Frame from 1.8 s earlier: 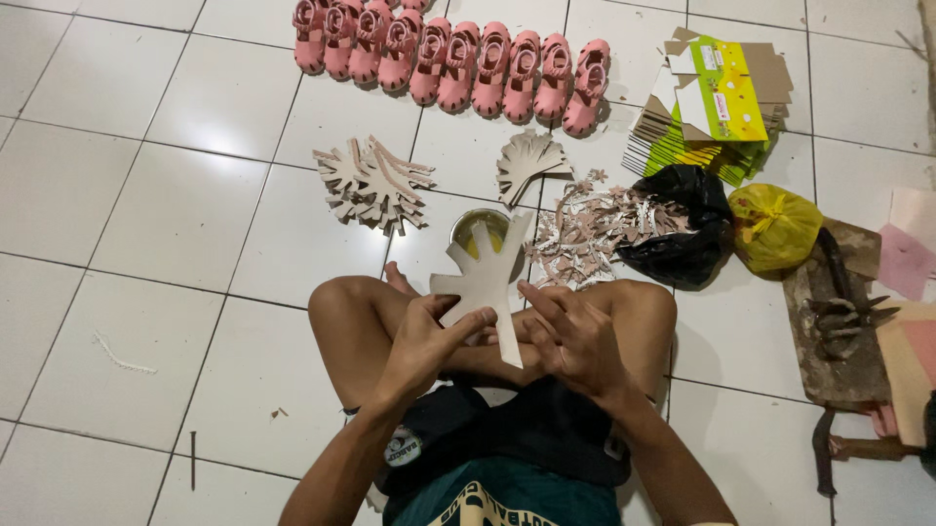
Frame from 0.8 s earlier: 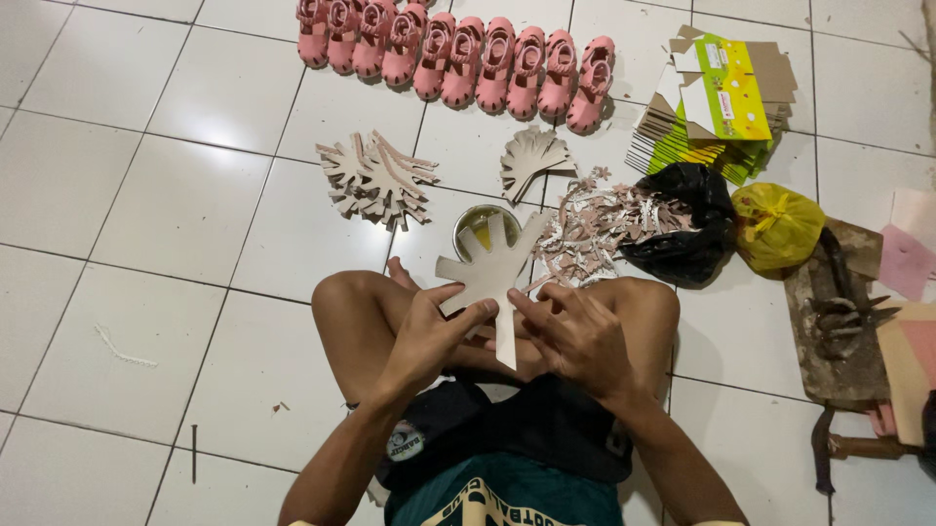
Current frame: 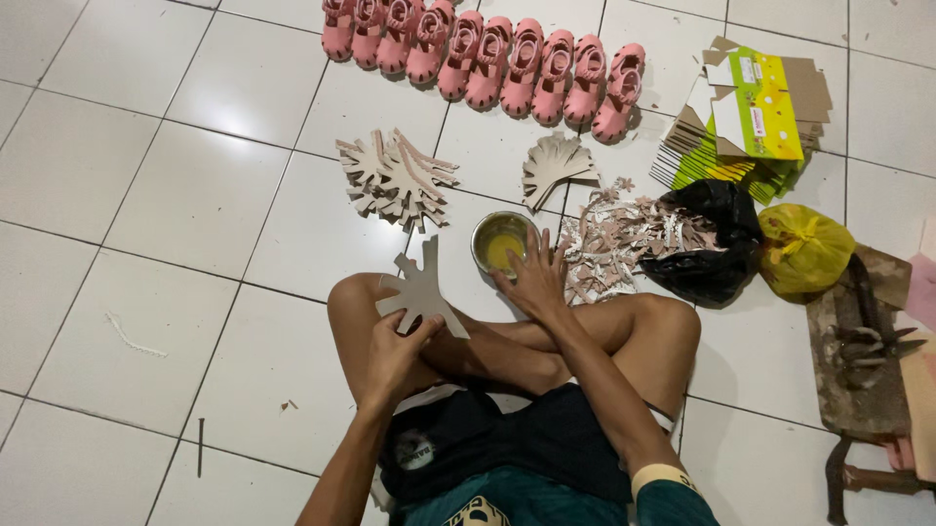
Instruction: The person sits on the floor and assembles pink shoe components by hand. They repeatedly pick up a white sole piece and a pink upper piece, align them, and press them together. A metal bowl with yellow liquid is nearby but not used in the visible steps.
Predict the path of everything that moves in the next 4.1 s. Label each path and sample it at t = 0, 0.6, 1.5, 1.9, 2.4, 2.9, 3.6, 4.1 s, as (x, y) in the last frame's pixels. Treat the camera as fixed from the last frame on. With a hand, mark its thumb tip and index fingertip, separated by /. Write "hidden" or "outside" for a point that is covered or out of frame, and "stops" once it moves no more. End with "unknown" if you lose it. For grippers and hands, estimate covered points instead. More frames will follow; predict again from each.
white fan-shaped shoe upper cutout: (421, 294) (452, 259) (506, 277) (504, 272) (502, 265) (481, 260) (481, 300) (485, 307)
left hand: (440, 318)/(438, 319) (461, 289)/(461, 277) (495, 316)/(500, 314) (496, 313)/(501, 311) (496, 307)/(503, 300) (492, 298)/(488, 282) (481, 314)/(488, 316) (482, 319)/(480, 314)
right hand: (493, 271)/(508, 252) (519, 287)/(537, 283) (558, 366)/(519, 323) (554, 373)/(517, 330) (543, 375)/(517, 328) (571, 331)/(577, 312) (616, 249)/(652, 225) (638, 243)/(693, 219)

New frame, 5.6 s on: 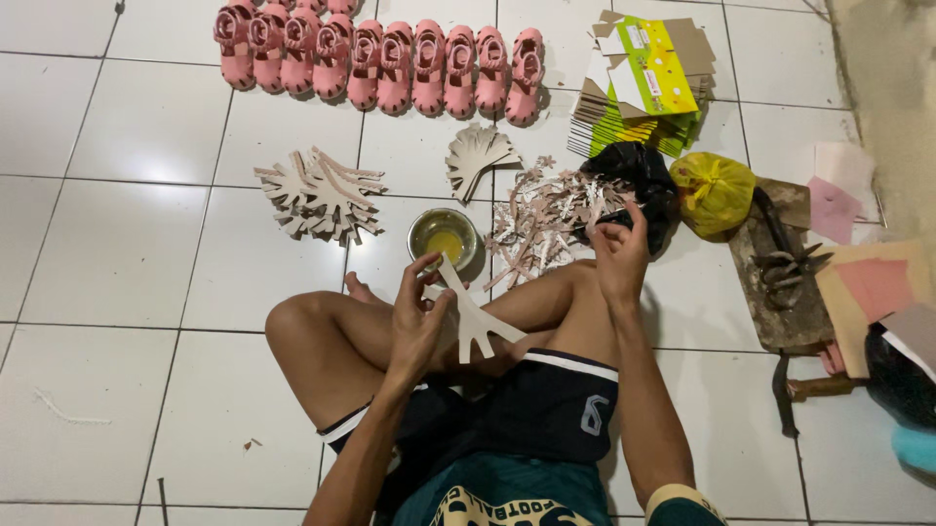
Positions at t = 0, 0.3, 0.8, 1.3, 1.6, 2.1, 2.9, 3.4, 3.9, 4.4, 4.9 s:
pink scalloped trim strip: (592, 222) (526, 272) (480, 293) (476, 298) (471, 296) (469, 296) (475, 290) stops
left hand: (453, 291)/(441, 253) (463, 283)/(454, 256) (464, 287)/(460, 268) (461, 285)/(458, 270) (450, 278)/(449, 264) (447, 277)/(445, 263) (453, 290)/(444, 283) (456, 294)/(450, 283) (476, 298)/(459, 296) stops
right hand: (591, 228)/(630, 199) (533, 282)/(560, 234) (488, 305)/(511, 253) (486, 311)/(513, 254) (485, 310)/(513, 254) (478, 307)/(502, 253) (507, 292)/(534, 243) (494, 301)/(546, 239) (500, 290)/(543, 238) (510, 284)/(544, 234) (526, 277)/(553, 236)

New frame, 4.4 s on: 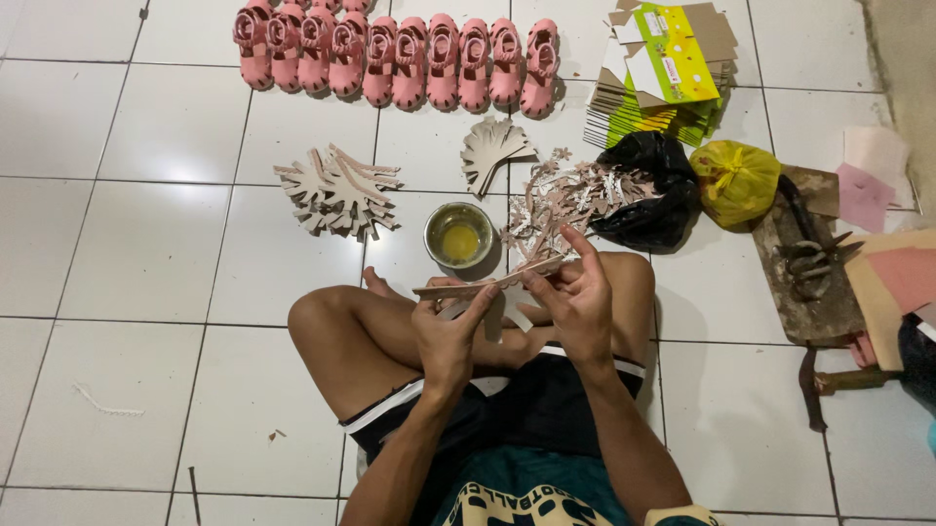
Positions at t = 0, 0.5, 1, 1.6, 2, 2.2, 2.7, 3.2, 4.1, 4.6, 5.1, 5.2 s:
white fan-shaped shoe upper cutout: (497, 298) (495, 297) (503, 297) (500, 297) (498, 296) (499, 296) (497, 292) (497, 296) (458, 294) (339, 177) stops
pink scalloped trim strip: (497, 283) (494, 284) (502, 280) (501, 282) (497, 282) (498, 282) (497, 278) (501, 279) (450, 280) hidden hidden hidden
left hand: (491, 290)/(474, 286) (489, 290)/(472, 285) (492, 286)/(479, 277) (491, 290)/(476, 280) (487, 287)/(475, 281) (488, 286)/(475, 278) (479, 278)/(480, 274) (462, 272)/(469, 263) (440, 288)/(434, 279) (393, 170)/(366, 155) (469, 158)/(464, 146) (472, 159)/(462, 149)
right hand: (528, 276)/(562, 226) (544, 268)/(571, 228) (520, 280)/(551, 235) (526, 276)/(552, 236) (539, 270)/(561, 233) (547, 264)/(568, 228) (513, 280)/(540, 240) (518, 281)/(543, 245) (559, 277)/(571, 251) (541, 261)/(549, 243) (533, 244)/(535, 231) (530, 245)/(532, 232)

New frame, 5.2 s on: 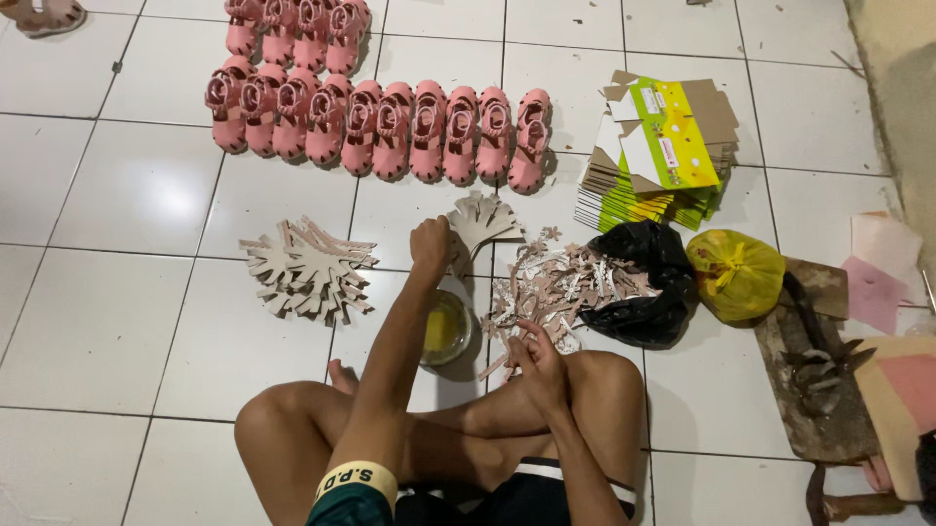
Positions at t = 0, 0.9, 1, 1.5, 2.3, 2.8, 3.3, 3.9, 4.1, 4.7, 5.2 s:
white fan-shaped shoe upper cutout: (478, 222) (351, 409) (356, 421) (402, 441) (412, 507) (416, 516) (416, 517) (413, 507) (409, 513) (417, 442) (410, 451)
left hand: (454, 238)/(444, 228) (346, 417)/(344, 391) (351, 422)/(354, 398) (392, 436)/(396, 393) (402, 495)/(420, 421) (405, 501)/(424, 425) (405, 503)/(424, 428) (401, 490)/(416, 418) (401, 495)/(416, 421) (416, 465)/(427, 442) (408, 478)/(423, 457)
right hand: (512, 344)/(515, 325) (426, 362)/(441, 330) (431, 366)/(446, 335) (496, 402)/(464, 366) (504, 513)/(461, 421) (503, 501)/(471, 414) (485, 510)/(468, 421) outside/(443, 486) (482, 507)/(458, 434) (461, 479)/(465, 422) (453, 488)/(439, 451)

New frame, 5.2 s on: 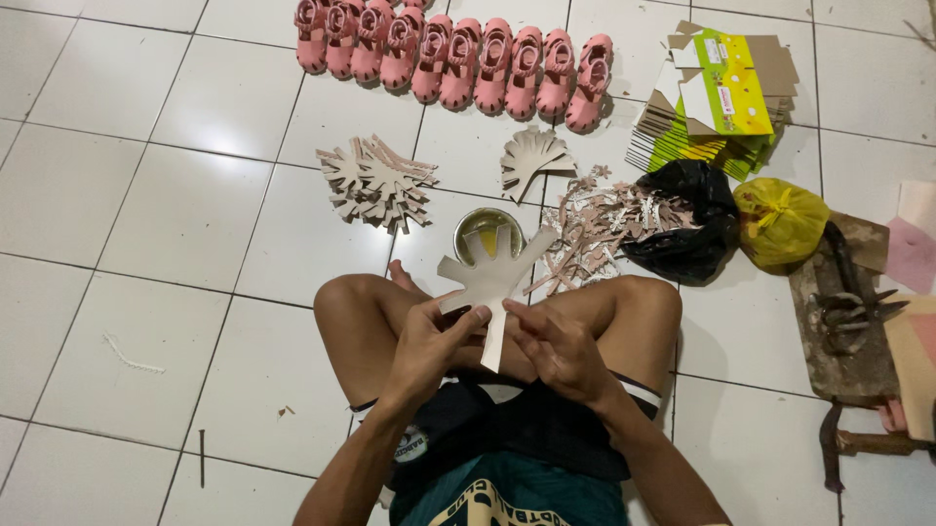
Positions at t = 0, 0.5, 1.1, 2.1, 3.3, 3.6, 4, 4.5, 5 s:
white fan-shaped shoe upper cutout: (493, 279) (486, 275) (493, 262) (484, 261) (470, 252) (480, 274) (469, 282) (489, 293) (496, 306)
pink scalloped trim strip: hidden hidden hidden hidden hidden hidden (590, 214) (615, 242) (601, 261)
left hand: (483, 312)/(492, 306) (478, 306)/(487, 303) (487, 303)/(492, 298) (480, 308)/(485, 304) (477, 296)/(465, 273) (478, 292)/(482, 286) (453, 289)/(463, 287) (479, 300)/(478, 294) (483, 306)/(482, 299)
right hand: (515, 335)/(508, 300) (522, 331)/(517, 301) (505, 333)/(519, 285) (522, 344)/(499, 321) (562, 319)/(574, 280) (603, 251)/(635, 217) (582, 219)/(611, 187) (608, 234)/(660, 207) (600, 255)/(657, 211)

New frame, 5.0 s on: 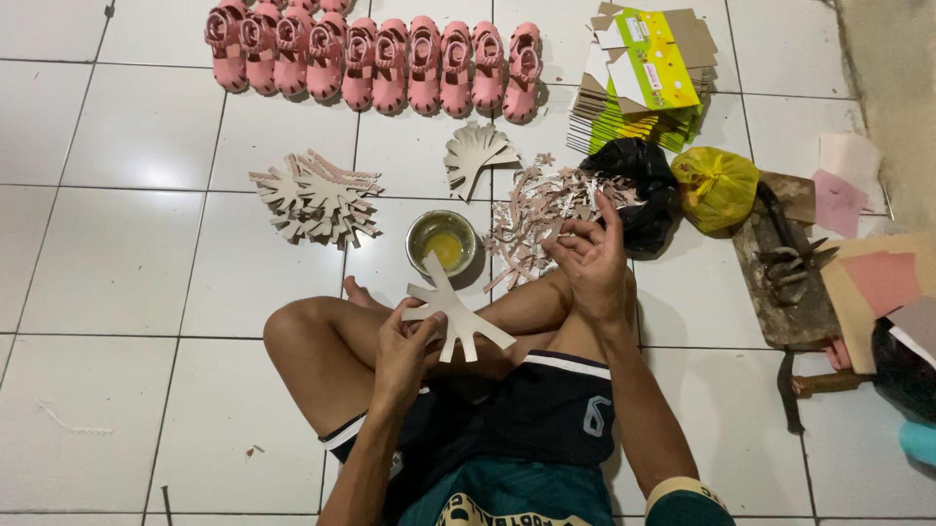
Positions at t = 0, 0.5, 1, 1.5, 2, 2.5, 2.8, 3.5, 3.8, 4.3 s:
white fan-shaped shoe upper cutout: (453, 311) (469, 325) (472, 338) (470, 342) (464, 339) (469, 333) (467, 331) (464, 331) (463, 327) (457, 318)
pink scalloped trim strip: (550, 251) (525, 305) (476, 308) (474, 315) (466, 310) (465, 302) (464, 302) (462, 295) stops
left hand: (439, 313)/(438, 306) (449, 294)/(455, 287) (458, 302)/(464, 294) (461, 307)/(467, 300) (447, 291)/(455, 284) (445, 285)/(454, 278) (444, 285)/(453, 278) (457, 293)/(455, 289) stops
right hand: (548, 245)/(597, 195) (527, 295)/(543, 244) (482, 314)/(494, 261) (475, 314)/(487, 264) (469, 326)/(489, 264) (478, 315)/(498, 257) (476, 316)/(491, 261) (473, 307)/(487, 257) (475, 307)/(487, 260) (480, 303)/(494, 255)

